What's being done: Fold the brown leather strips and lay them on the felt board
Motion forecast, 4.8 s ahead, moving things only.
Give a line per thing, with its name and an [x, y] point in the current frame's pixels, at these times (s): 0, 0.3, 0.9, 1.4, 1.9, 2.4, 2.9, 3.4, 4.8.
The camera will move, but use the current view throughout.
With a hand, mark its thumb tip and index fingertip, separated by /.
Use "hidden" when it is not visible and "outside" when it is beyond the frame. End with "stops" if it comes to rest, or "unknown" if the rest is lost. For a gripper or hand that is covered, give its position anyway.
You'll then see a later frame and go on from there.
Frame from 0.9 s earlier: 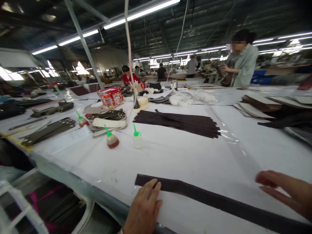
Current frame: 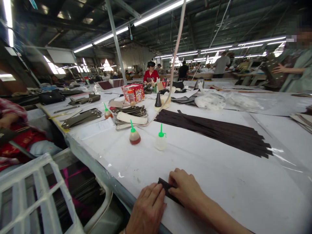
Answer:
dark brown leather strip: [214, 218] [217, 217] [214, 213] [211, 212] [210, 211] [239, 224] outside outside outside
left hand: [163, 201]/[166, 190] [162, 199]/[165, 188] [161, 198]/[164, 187] [159, 197]/[163, 186] [155, 194]/[163, 186] [157, 192]/[169, 185] [163, 198]/[177, 188] [170, 200]/[179, 193] [210, 224]/[239, 225]
right hand: [176, 188]/[171, 186] [172, 185]/[166, 185] [173, 189]/[162, 185] [169, 192]/[161, 186] [173, 189]/[160, 178] [180, 197]/[179, 201] [192, 203]/[190, 205] [209, 214]/[204, 213] outside

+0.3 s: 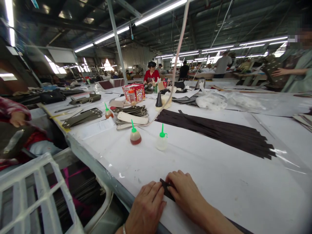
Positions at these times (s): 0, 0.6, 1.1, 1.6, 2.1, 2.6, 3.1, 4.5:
dark brown leather strip: [219, 220] [216, 215] [214, 214] [212, 214] [242, 227] outside outside outside
left hand: [163, 200]/[166, 189] [163, 200]/[165, 188] [160, 199]/[164, 188] [156, 196]/[164, 187] [159, 194]/[170, 186] [164, 199]/[179, 189] [171, 202]/[180, 195] [212, 227]/[242, 228]
right hand: [173, 186]/[167, 186] [174, 190]/[163, 186] [170, 194]/[162, 187] [174, 191]/[161, 178] [181, 198]/[180, 202] [194, 205]/[191, 207] [212, 216]/[206, 215] outside

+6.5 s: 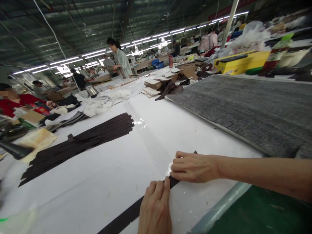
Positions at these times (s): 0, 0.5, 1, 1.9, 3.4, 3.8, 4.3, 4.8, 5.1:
dark brown leather strip: [134, 212] [139, 207] [144, 204] [150, 198] [119, 222] [119, 220] [132, 225] outside outside
left hand: [161, 200]/[169, 179] [161, 195]/[174, 176] [164, 192]/[176, 178] [171, 185]/[183, 172] [149, 225]/[144, 199] outside outside outside outside/[117, 216]
right hand: [177, 176]/[180, 178] [189, 167]/[187, 168] [197, 163]/[194, 164] [210, 156]/[200, 158] [195, 180]/[182, 174] [188, 179]/[177, 169] unknown

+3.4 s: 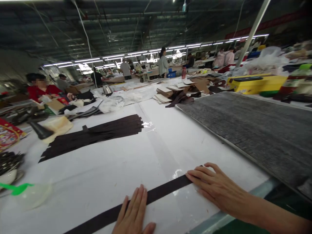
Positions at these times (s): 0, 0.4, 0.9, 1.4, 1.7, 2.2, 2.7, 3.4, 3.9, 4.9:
dark brown leather strip: [124, 209] [123, 208] [136, 214] outside outside outside outside outside outside outside
left hand: [149, 219]/[148, 194] outside outside/[101, 224] outside/[25, 226] [117, 231]/[125, 201] [119, 212]/[125, 197] [132, 207]/[140, 208] [127, 204]/[136, 207] [131, 229]/[141, 212] outside/[150, 213]
right hand: [197, 186]/[186, 178] [191, 184]/[181, 173] unknown

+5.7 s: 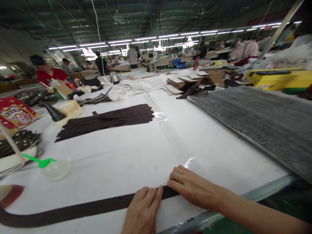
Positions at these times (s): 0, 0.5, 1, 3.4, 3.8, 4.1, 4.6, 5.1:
dark brown leather strip: [93, 208] [104, 204] [107, 203] [139, 158] [135, 117] [117, 121] hidden hidden
left hand: [151, 204]/[162, 187] [151, 200]/[166, 186] [155, 199]/[170, 185] [77, 171]/[77, 171] [88, 119]/[85, 120] [83, 120]/[77, 120] [123, 111]/[122, 108] [144, 115]/[146, 113]
right hand: [172, 187]/[173, 190] [178, 188]/[179, 191] [184, 190]/[180, 190] unknown

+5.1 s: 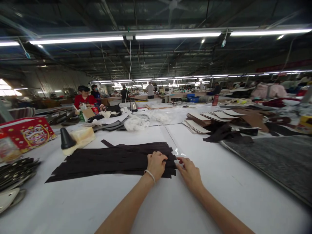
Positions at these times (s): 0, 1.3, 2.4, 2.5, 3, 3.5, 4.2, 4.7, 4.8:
left hand: [165, 162]/[167, 160] outside outside outside outside outside unknown
right hand: [178, 164]/[176, 160] outside unknown

